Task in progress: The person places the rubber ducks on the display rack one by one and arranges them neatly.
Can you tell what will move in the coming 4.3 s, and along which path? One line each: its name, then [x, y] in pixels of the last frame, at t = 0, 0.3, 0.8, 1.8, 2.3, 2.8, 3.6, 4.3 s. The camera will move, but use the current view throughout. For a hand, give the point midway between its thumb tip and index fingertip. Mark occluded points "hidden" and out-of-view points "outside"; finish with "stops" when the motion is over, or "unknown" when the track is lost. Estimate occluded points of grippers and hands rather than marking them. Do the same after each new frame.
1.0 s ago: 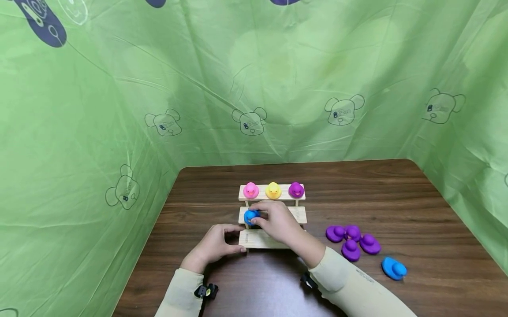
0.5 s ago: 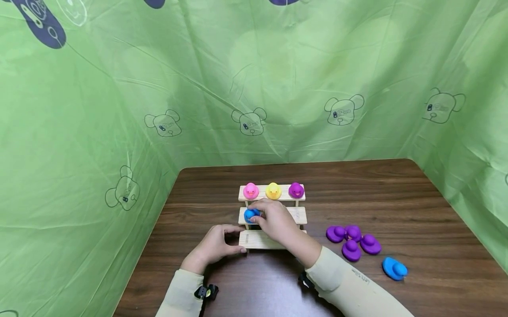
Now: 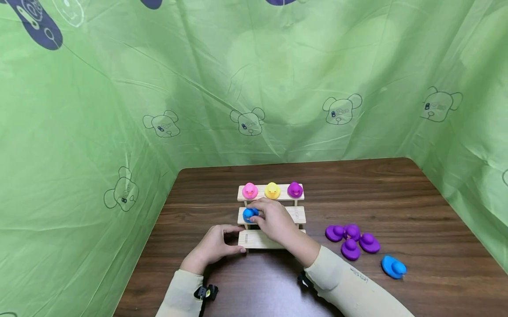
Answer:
right hand: [247, 214] [247, 214] [250, 215] [292, 214] [325, 211] [349, 217] [361, 239] [370, 241]

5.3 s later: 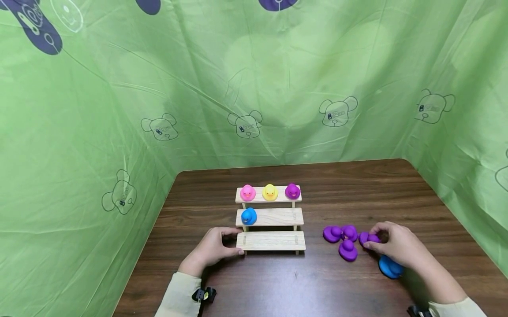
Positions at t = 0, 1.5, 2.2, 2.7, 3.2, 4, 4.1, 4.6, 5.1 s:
purple rubber duck: [369, 240] [364, 229] [309, 224] [288, 220] [274, 217] [269, 216] stops
right hand: [368, 242] [365, 229] [309, 226] [287, 222] [271, 218] [266, 217] stops

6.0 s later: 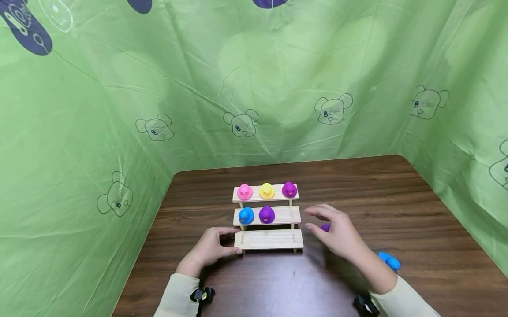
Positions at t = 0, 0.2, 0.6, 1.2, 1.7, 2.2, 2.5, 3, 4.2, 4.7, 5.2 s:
blue rubber duck: [390, 262] [390, 262] [390, 262] [387, 263] [388, 262] [384, 260] [383, 259] [383, 258] [364, 243] [346, 231] [331, 224]
right hand: [306, 220] [329, 223] [373, 237] [387, 261] [389, 265] [388, 262] [387, 260] [387, 259] [367, 244] [348, 233] [333, 225]

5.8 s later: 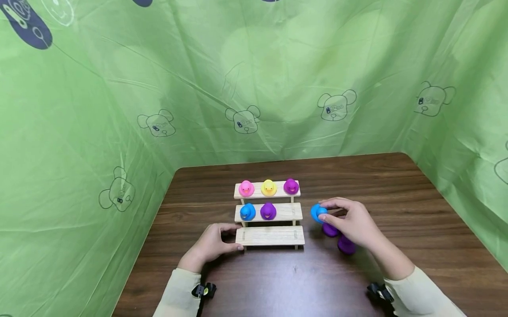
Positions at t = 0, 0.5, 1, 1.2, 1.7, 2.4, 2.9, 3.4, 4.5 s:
blue rubber duck: [319, 213] [307, 211] [295, 212] stops
right hand: [320, 214] [307, 211] [294, 211] [291, 210] [289, 211] [289, 212] [289, 211] [289, 211] [301, 212]

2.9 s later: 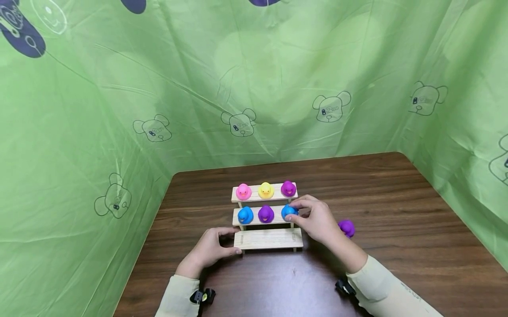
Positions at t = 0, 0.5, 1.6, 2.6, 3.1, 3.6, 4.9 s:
right hand: [287, 214] [287, 213] [299, 213] [338, 218] [349, 226] [350, 230] [344, 229]

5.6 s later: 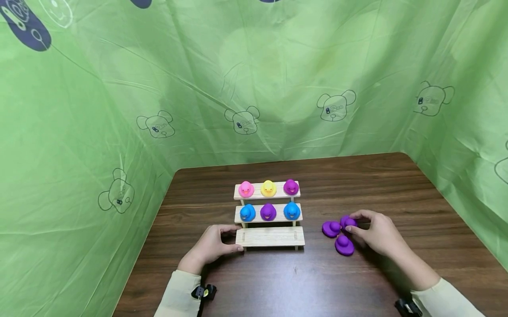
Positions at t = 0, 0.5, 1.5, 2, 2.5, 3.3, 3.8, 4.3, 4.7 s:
purple rubber duck: [348, 224] [340, 216] [298, 229] [283, 232] [269, 235] [253, 238] [248, 237] stops
right hand: [348, 225] [340, 219] [299, 233] [283, 236] [267, 240] [250, 241] [244, 240] stops

